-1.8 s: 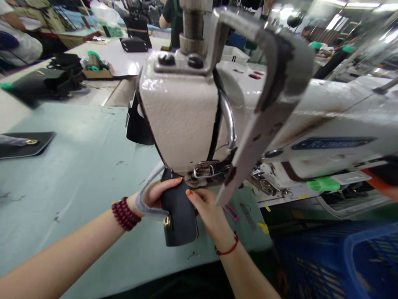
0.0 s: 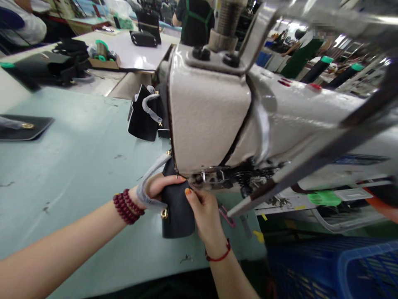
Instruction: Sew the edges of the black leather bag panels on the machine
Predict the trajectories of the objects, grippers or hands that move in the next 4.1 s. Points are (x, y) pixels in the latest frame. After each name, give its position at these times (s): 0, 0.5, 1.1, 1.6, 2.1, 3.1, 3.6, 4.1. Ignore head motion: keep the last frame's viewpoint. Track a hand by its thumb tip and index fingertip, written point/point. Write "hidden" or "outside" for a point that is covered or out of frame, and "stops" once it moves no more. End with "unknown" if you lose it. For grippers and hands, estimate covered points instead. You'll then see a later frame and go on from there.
black leather bag panel with wrapped handle: (177, 203) (178, 201) (181, 197) (181, 197) (181, 196) (181, 194) (181, 201) (168, 199)
left hand: (186, 178)/(188, 180) (184, 179)/(188, 182) (192, 188)/(182, 173) (193, 187)/(182, 171) (194, 186)/(179, 170) (193, 181)/(187, 166) (188, 172)/(191, 165) (150, 183)/(171, 181)
right hand: (188, 190)/(188, 205) (188, 196)/(195, 212) (205, 190)/(202, 196) (200, 190)/(201, 201) (203, 187)/(205, 200) (200, 188)/(197, 199) unknown

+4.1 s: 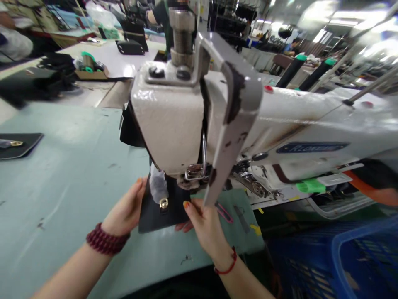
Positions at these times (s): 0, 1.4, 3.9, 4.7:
black leather bag panel with wrapped handle: (163, 202) (163, 193) (144, 198) (137, 212)
left hand: (144, 188)/(165, 184) (178, 198)/(175, 216) unknown
right hand: (184, 201)/(184, 215) (187, 199)/(185, 211) (180, 194)/(183, 210) (186, 190)/(185, 206)

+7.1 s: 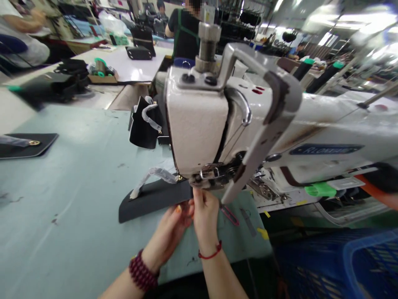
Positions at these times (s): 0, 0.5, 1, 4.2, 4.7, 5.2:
black leather bag panel with wrapped handle: (157, 198) (147, 201) (148, 196) (177, 243) (177, 244) (188, 241)
left hand: (182, 211)/(191, 209) (187, 196)/(185, 206) (188, 189)/(183, 204) unknown
right hand: (196, 184)/(190, 206) (198, 197)/(194, 203) (194, 197)/(192, 205) stops

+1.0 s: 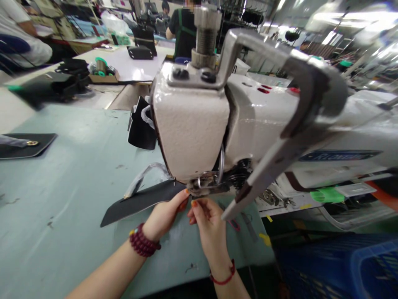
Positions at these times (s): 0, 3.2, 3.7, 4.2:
black leather bag panel with wrapped handle: (146, 199) (175, 250) (175, 251) (187, 248)

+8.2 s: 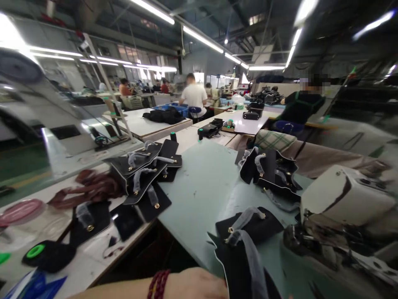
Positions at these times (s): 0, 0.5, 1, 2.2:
black leather bag panel with wrapped handle: (246, 267) (254, 243) (260, 204) (276, 210)
left hand: outside (247, 259)/(249, 257) (249, 217)/(246, 212) (275, 217)/(271, 216)

